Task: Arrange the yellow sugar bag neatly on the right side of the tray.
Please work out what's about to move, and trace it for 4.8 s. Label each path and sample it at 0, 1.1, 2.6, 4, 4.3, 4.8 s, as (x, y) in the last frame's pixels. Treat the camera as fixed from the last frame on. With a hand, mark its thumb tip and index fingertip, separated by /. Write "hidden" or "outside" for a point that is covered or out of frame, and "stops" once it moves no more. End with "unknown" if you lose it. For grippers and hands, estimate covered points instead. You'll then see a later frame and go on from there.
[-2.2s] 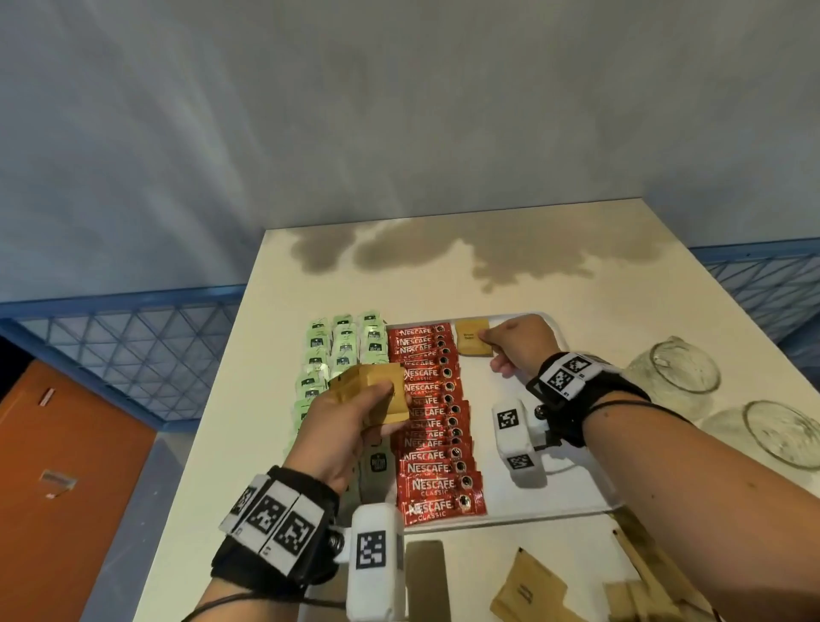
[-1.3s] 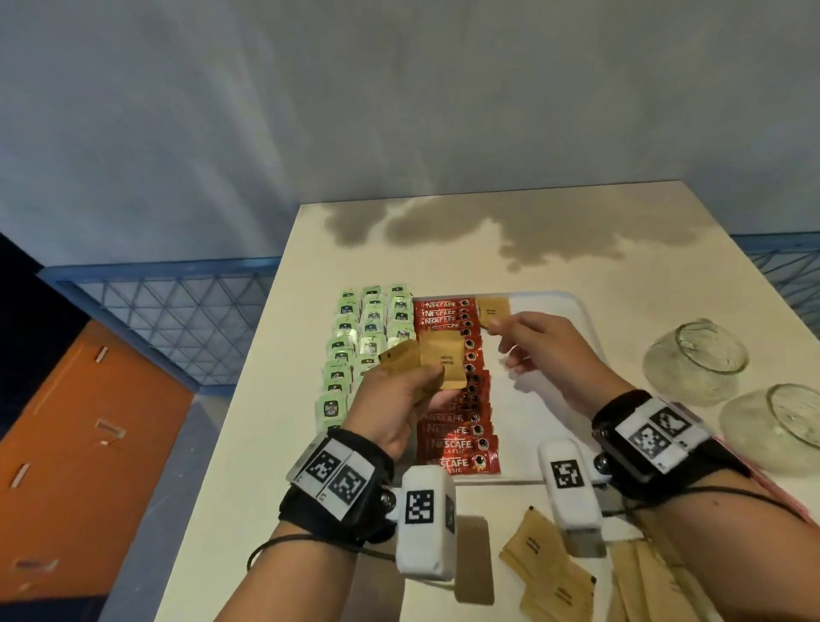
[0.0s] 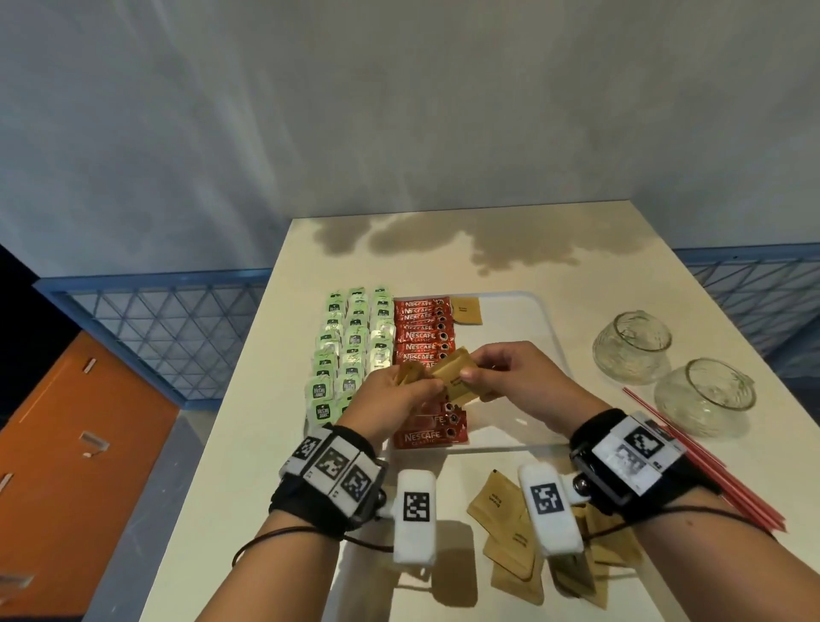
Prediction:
yellow-brown sugar packet: (455, 375) (491, 311) stops
yellow-brown sugar packet: hidden hidden (454, 403) (468, 322) stops
small stack of sugar packets: (410, 373) (392, 368) (430, 400) hidden hidden hidden
left hand: (441, 385)/(438, 379) (392, 338)/(404, 344) (455, 400)/(449, 395) (395, 350)/(410, 351) (377, 338)/(407, 351) (413, 349)/(416, 343)
right hand: (463, 373)/(460, 373) (500, 312)/(507, 313) (454, 397)/(460, 393) (479, 327)/(481, 336) (476, 322)/(480, 335) (464, 316)/(472, 334)

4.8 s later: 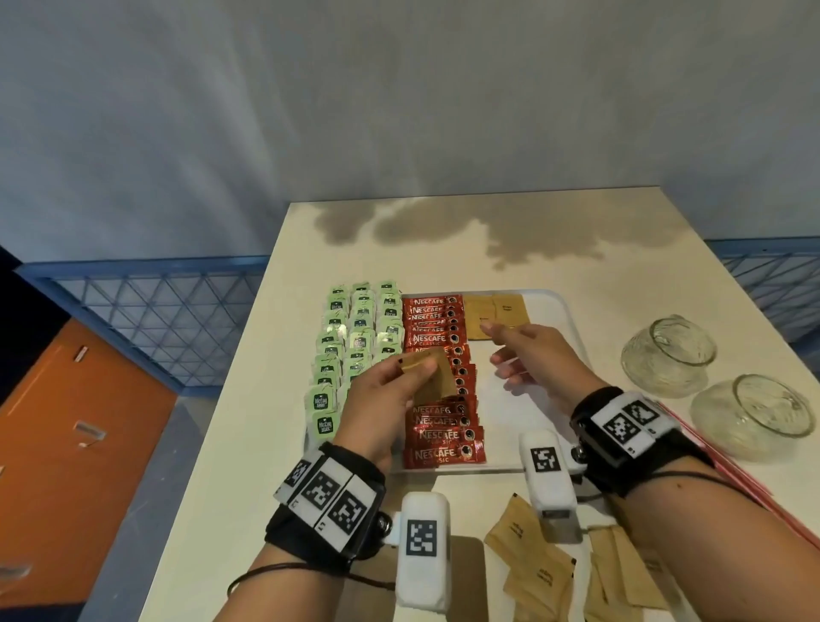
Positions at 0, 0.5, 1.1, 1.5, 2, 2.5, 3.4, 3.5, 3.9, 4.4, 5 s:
yellow-brown sugar packet: (430, 376) (445, 362) (469, 364) (522, 331) (512, 320) stops
bunch of sugar packets: hidden hidden hidden hidden hidden hidden (522, 522) (530, 526) (515, 542) (445, 526) (499, 577)
yellow-brown sugar packet: hidden hidden hidden hidden hidden (541, 577) (541, 577) (541, 577) (541, 577) (541, 545) hidden
left hand: (427, 361)/(430, 354) (444, 377)/(447, 386) (460, 362)/(463, 369) (432, 351)/(433, 353) (422, 342)/(423, 346) (425, 394)/(424, 399) (521, 547)/(504, 520) (526, 541)/(511, 522) (529, 561)/(531, 556) (473, 522)/(482, 544) (540, 601)/(535, 604)
right hand: (484, 322)/(491, 339) (468, 371)/(471, 379) (481, 369)/(484, 372) (536, 334)/(540, 342) (518, 315)/(528, 320) (532, 345)/(544, 342) (555, 529)/(553, 504) (549, 525)/(547, 497) (527, 561)/(534, 525) (539, 573)/(544, 537) (522, 594)/(520, 542)

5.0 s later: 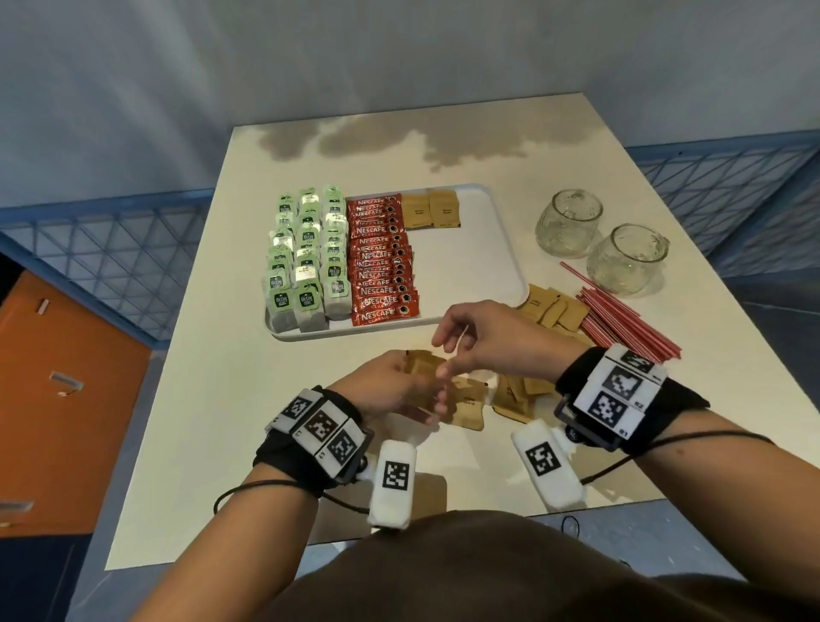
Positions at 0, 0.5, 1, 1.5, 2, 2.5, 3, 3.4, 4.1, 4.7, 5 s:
bunch of sugar packets: (422, 373) (407, 353) (458, 366) (444, 360) (416, 334) (386, 304) (356, 286) (339, 278) (337, 265) (372, 259) (375, 267)
yellow-brown sugar packet: (468, 407) (467, 379) hidden hidden hidden hidden hidden hidden hidden hidden hidden
yellow-brown sugar packet: hidden (538, 302) (538, 302) (526, 307) (494, 318) (424, 297) (437, 253) (426, 227) (417, 217) stops
left hand: (451, 382)/(449, 388) (445, 359)/(434, 368) (487, 371)/(490, 373) (477, 360)/(475, 357) (446, 351)/(447, 343) (413, 300)/(414, 298) (383, 273)/(387, 279) (351, 280)/(361, 273) (349, 262)/(350, 260) (396, 260)/(392, 254) (412, 263)/(409, 269)
right hand: (436, 376)/(437, 347) (465, 399)/(472, 378) (470, 350)/(477, 350) (513, 313)/(537, 284) (500, 313)/(513, 313) (440, 301)/(440, 309) (447, 253)/(447, 259) (432, 227)/(438, 237) (417, 214)/(433, 216) (414, 269)/(422, 266) (418, 270)/(416, 273)

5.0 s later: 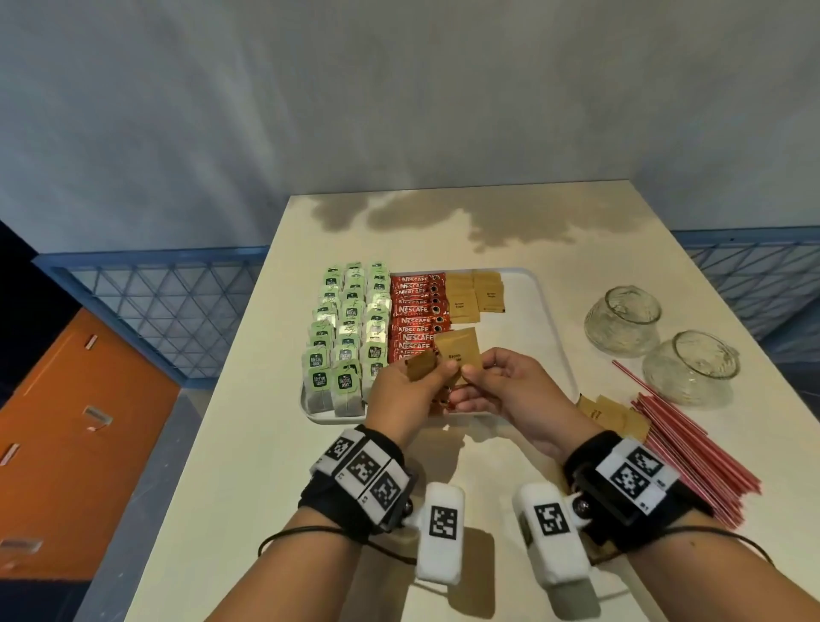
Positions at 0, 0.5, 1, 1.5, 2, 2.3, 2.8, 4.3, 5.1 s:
bunch of sugar packets: (420, 364) (406, 369) (399, 344) (400, 342) (398, 345) (431, 367) (407, 349) hidden hidden
yellow-brown sugar packet: (457, 353) (498, 318) (493, 301) stops
yellow-brown sugar packet: hidden hidden hidden hidden (447, 357) (456, 378) (458, 352) (465, 322) (465, 322)
left hand: (460, 364)/(456, 370) (421, 353)/(429, 352) (408, 336)/(413, 325) (410, 332)/(407, 330) (423, 341)/(422, 338) (451, 374)/(458, 363) (439, 350)/(435, 357) (442, 325)/(443, 320) (452, 329)/(453, 335)
right hand: (465, 371)/(462, 372) (503, 324)/(504, 331) (500, 302)/(514, 324) (479, 304)/(490, 307) (452, 366)/(462, 361) (467, 386)/(462, 378) (468, 348)/(470, 351) (429, 371)/(428, 355) (456, 332)/(462, 338)

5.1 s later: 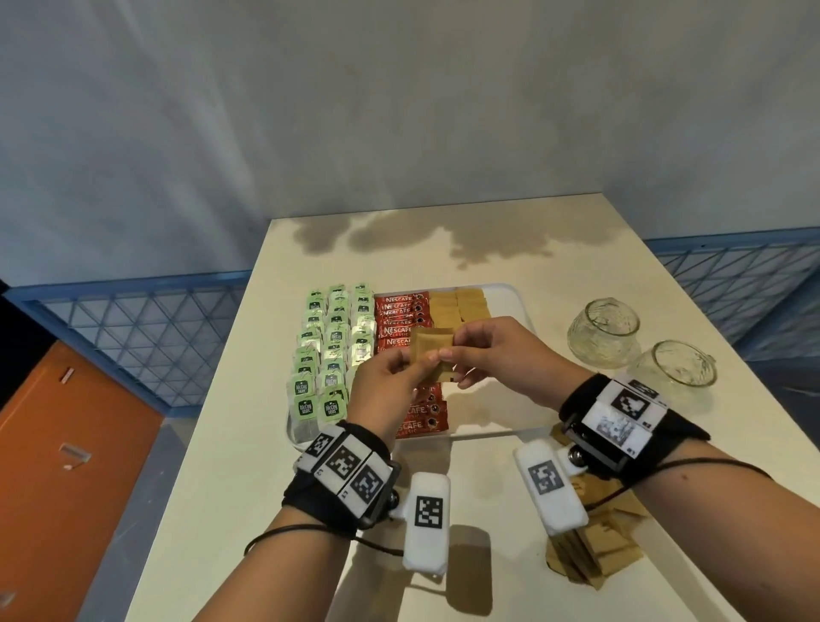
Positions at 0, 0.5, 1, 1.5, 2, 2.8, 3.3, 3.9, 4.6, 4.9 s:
yellow-brown sugar packet: (433, 351) (486, 338) (480, 339) stops
bunch of sugar packets: hidden hidden hidden (583, 491) (564, 483) (504, 481) (536, 470) (506, 490) (502, 495) (486, 480)
yellow-brown sugar packet: hidden hidden hidden (630, 494) (623, 494) (523, 457) hidden hidden hidden hidden
yellow-brown sugar packet: hidden hidden hidden (601, 543) (601, 543) (601, 543) (601, 543) (583, 507) hidden hidden
left hand: (437, 351)/(438, 357) (402, 346)/(411, 337) (407, 351)/(417, 344) (521, 461)/(522, 450) (580, 508)/(546, 454) (502, 455)/(504, 455) (558, 437)/(576, 439) (559, 488)/(542, 480) (524, 486)/(529, 492) (521, 479)/(518, 486)
right hand: (440, 355)/(446, 360) (491, 335)/(504, 344) (491, 334)/(510, 354) (599, 475)/(592, 454) (620, 519)/(618, 475) (533, 464)/(524, 446) (550, 485)/(553, 491) (579, 525)/(583, 497) (573, 560)/(567, 502) (577, 555)/(573, 504)

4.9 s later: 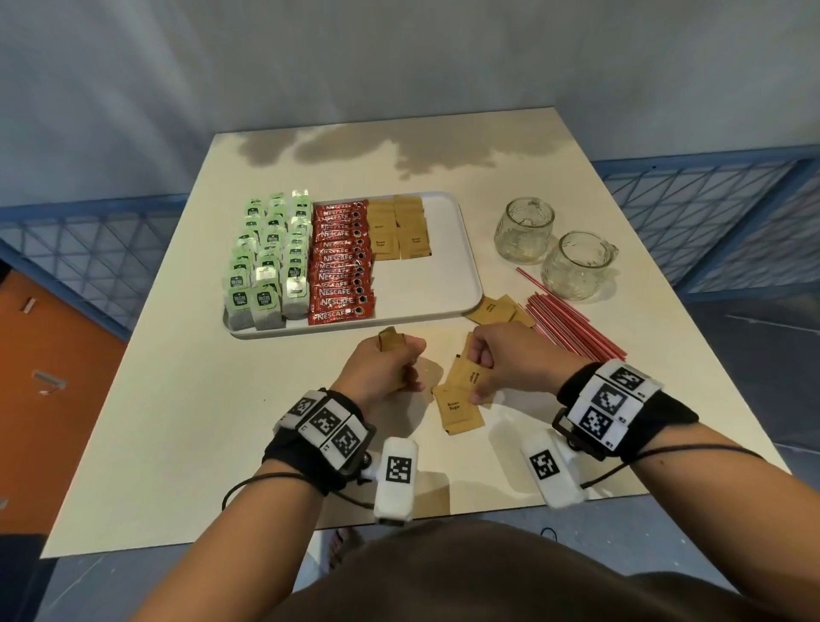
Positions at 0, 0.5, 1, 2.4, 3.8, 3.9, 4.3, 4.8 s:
bunch of sugar packets: (392, 341) (372, 329) (322, 302) (322, 259) (312, 262) (311, 272) (286, 290) (297, 284)
yellow-brown sugar packet: (468, 377) (417, 331) (383, 276) (365, 229) stops
yellow-brown sugar packet: hidden hidden hidden (335, 252) (358, 261) (374, 251) (427, 253) (416, 250)
left hand: (425, 343)/(422, 348) (406, 338)/(401, 337) (352, 285)/(355, 292) (335, 265)/(339, 258) (343, 257)/(346, 262) (335, 251)/(342, 264) (296, 271)/(312, 270) (300, 263)/(322, 265)
right hand: (472, 405)/(474, 367) (405, 343)/(415, 336) (388, 279)/(392, 287) (359, 242)/(364, 251) (357, 256)/(362, 261) (373, 243)/(377, 253) (430, 245)/(439, 251) (416, 236)/(436, 249)

